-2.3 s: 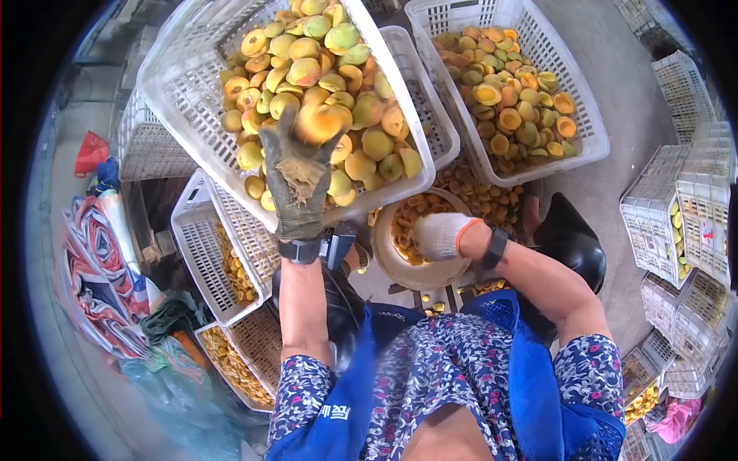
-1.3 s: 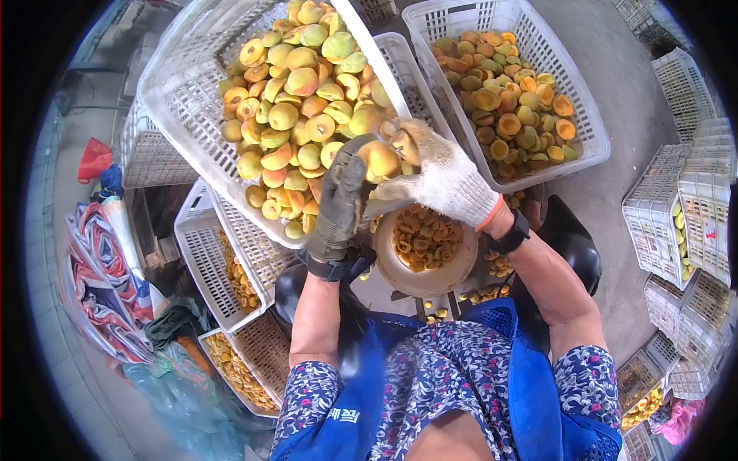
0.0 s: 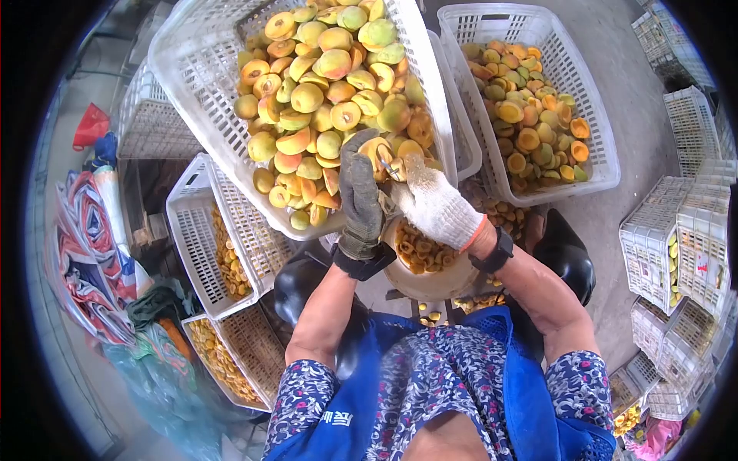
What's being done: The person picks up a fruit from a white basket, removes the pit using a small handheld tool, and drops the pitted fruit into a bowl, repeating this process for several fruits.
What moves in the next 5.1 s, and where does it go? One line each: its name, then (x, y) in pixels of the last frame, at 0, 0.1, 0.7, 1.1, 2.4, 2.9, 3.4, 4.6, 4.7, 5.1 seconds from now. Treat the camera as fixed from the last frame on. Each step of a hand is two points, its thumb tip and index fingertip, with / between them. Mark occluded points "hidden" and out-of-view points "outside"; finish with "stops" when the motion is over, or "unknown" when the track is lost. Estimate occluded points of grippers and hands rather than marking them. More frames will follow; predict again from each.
small metal pitting tool with wooden handle: (394, 169) (395, 174) (406, 195) (418, 250) (437, 161) (418, 186) (429, 259) (468, 150) (460, 154) (441, 158)
yellow-orange peach half: (376, 157) (377, 161) (398, 182) (363, 171) hidden hidden hidden hidden hidden hidden
orange peach half: hidden hidden hidden hidden (423, 147) (416, 174) (337, 173) hidden hidden hidden
yellow peach half: hidden hidden hidden hidden hidden hidden hidden (438, 159) (429, 156) (423, 149)
left hand: (359, 160)/(373, 142) (367, 160)/(375, 139) (379, 155)/(410, 160) (353, 162)/(368, 152) (416, 158)/(409, 136) (388, 144)/(426, 152) (341, 164)/(336, 144) (439, 185)/(425, 135) (426, 174)/(421, 133) (421, 156)/(424, 128)
right hand: (409, 203)/(400, 188) (408, 208)/(401, 194) (404, 212)/(402, 203) (428, 270)/(419, 267) (437, 197)/(431, 181) (416, 211)/(415, 195) (438, 271)/(438, 271) (460, 166)/(449, 161) (453, 170)/(449, 160) (451, 193)/(443, 177)

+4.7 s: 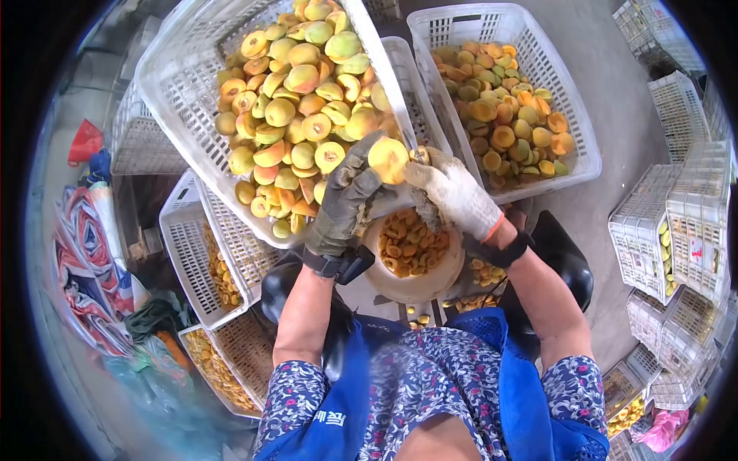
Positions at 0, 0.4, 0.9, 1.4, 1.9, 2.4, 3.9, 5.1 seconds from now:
small metal pitting tool with wooden handle: (420, 156) (404, 161) (393, 179) (396, 174) (395, 180) (399, 190) (412, 199) (396, 193)
yellow peach half: (387, 159) (381, 153) (378, 168) (384, 161) (381, 169) (393, 178) hidden hidden
yellow-orange peach half: hidden hidden hidden hidden hidden hidden (369, 117) (383, 179)
left hand: (382, 177)/(381, 138) (376, 160)/(384, 133) (367, 164)/(380, 149) (370, 159)/(380, 144) (374, 166)/(382, 147) (399, 172)/(404, 165) (367, 127)/(372, 102) (360, 154)/(394, 158)
right hand: (412, 171)/(412, 162) (416, 194)/(406, 179) (399, 209)/(394, 199) (402, 200)/(401, 192) (398, 202)/(397, 197) (395, 204)/(393, 200) (423, 218)/(424, 211) (395, 209)/(392, 201)

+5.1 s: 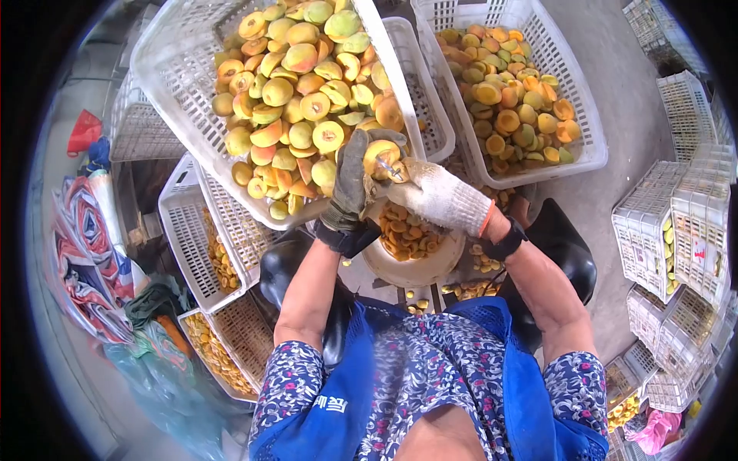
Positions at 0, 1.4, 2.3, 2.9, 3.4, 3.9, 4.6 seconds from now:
small metal pitting tool with wooden handle: (394, 173) hidden (404, 153) hidden hidden (410, 198) (403, 147)
orange peach half: hidden hidden (395, 136) (374, 170) (358, 110) hidden hidden
left hand: (358, 132)/(393, 137) (394, 120)/(380, 111) (395, 149)/(383, 123) (356, 135)/(386, 158) (312, 118)/(342, 104) (373, 141)/(379, 133) (347, 125)/(374, 114)
right hand: (393, 189)/(390, 182) (427, 223)/(428, 217) (408, 183)/(406, 174) (378, 206)/(379, 201) (412, 233)/(414, 229) (425, 215)/(428, 214) (399, 180)/(406, 157)

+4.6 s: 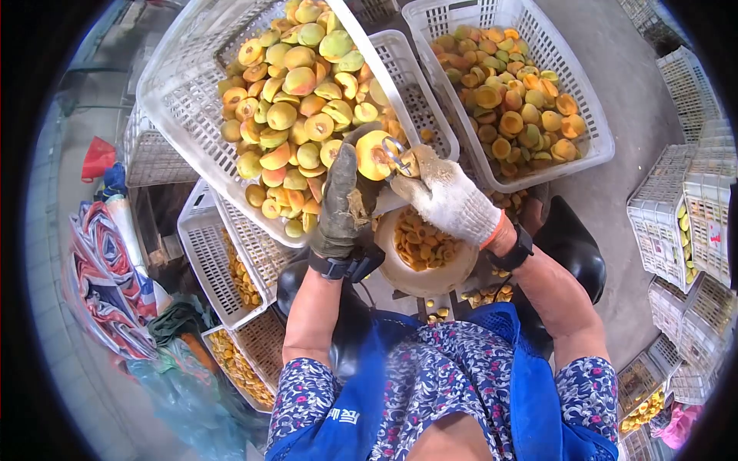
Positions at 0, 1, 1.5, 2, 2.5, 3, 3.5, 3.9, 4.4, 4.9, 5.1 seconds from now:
small metal pitting tool with wooden handle: (402, 161) (392, 193) (408, 200) (423, 206) (415, 152) (405, 154) (401, 154) (397, 162) (385, 174) (389, 195) (389, 199)
yellow peach half: (374, 154) (374, 184) (318, 154) hidden hidden hidden hidden hidden hidden hidden hidden
yellow peach half: hidden hidden hidden hidden (369, 153) (372, 146) (378, 146) (379, 151) (375, 164) (379, 184) (387, 181)
left hand: (345, 147)/(372, 132) (341, 153)/(383, 158) (315, 155)/(303, 132) (357, 177)/(365, 156) (339, 153)/(365, 134) (354, 162)/(361, 125) (365, 150)/(370, 131) (370, 155)/(372, 128) (373, 150)/(379, 133) (371, 156)/(388, 163) (390, 162)/(397, 164)
right hand: (401, 194)/(406, 171) (394, 214)/(396, 207) (430, 238)/(435, 237) (438, 218)/(443, 213) (409, 184)/(414, 164) (398, 173)/(405, 161) (394, 183)/(402, 170) (392, 178)/(394, 177) (380, 193)/(387, 201) (388, 213)/(392, 212) (389, 218)/(395, 205)

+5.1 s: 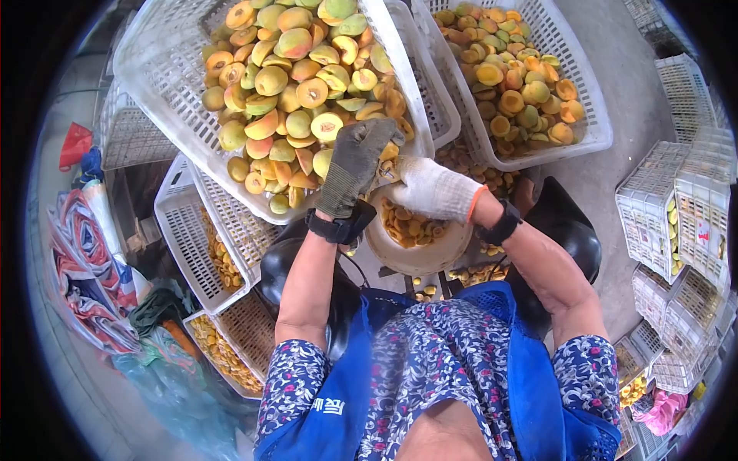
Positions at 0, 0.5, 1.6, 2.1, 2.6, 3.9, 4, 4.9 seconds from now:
small metal pitting tool with wooden handle: (387, 172) (398, 194) (402, 134) (406, 130) (402, 130) (404, 201) (395, 210) (444, 216)
yellow peach half: (389, 152) (313, 147) hidden hidden hidden hidden hidden hidden
yellow-orange peach half: hidden hidden (387, 118) (381, 114) (390, 112) (377, 213) (377, 209) (385, 148)
left hand: (394, 131)/(399, 135) (290, 132)/(318, 125) (397, 134)/(383, 105) (378, 127)/(362, 105) (391, 130)/(374, 97) (307, 127)/(326, 144) (297, 127)/(318, 139) (332, 137)/(364, 115)
right hand: (388, 192)/(392, 178) (398, 209)/(393, 197) (406, 167)/(405, 158) (406, 164)/(406, 153) (393, 163)/(396, 149) (407, 217)/(407, 210) (406, 219)/(408, 214) (451, 229)/(449, 223)

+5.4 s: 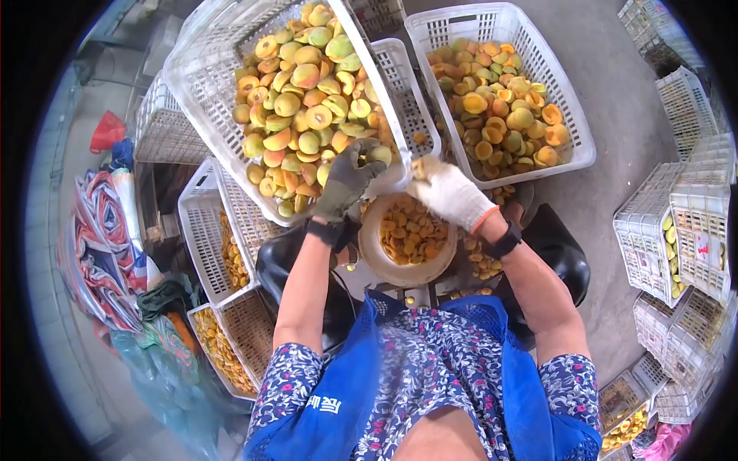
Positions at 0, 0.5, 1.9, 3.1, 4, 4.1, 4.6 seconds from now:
small metal pitting tool with wooden handle: (416, 168) (397, 144) (376, 143) (373, 148) (363, 158) (349, 146) (365, 143)
green peach piece: (378, 156) (377, 162) (356, 154) hidden hidden hidden hidden
left hand: (383, 166)/(374, 148) (387, 180)/(379, 144) (348, 147)/(358, 138) (222, 191)/(224, 185) (333, 166)/(329, 130) (313, 148)/(326, 122) (321, 146)/(322, 122)
right hand: (413, 189)/(413, 179) (379, 171)/(386, 157) (356, 166)/(358, 144) (363, 152)/(366, 135) (347, 148)/(354, 145) (342, 164)/(346, 144) (372, 173)/(360, 161)

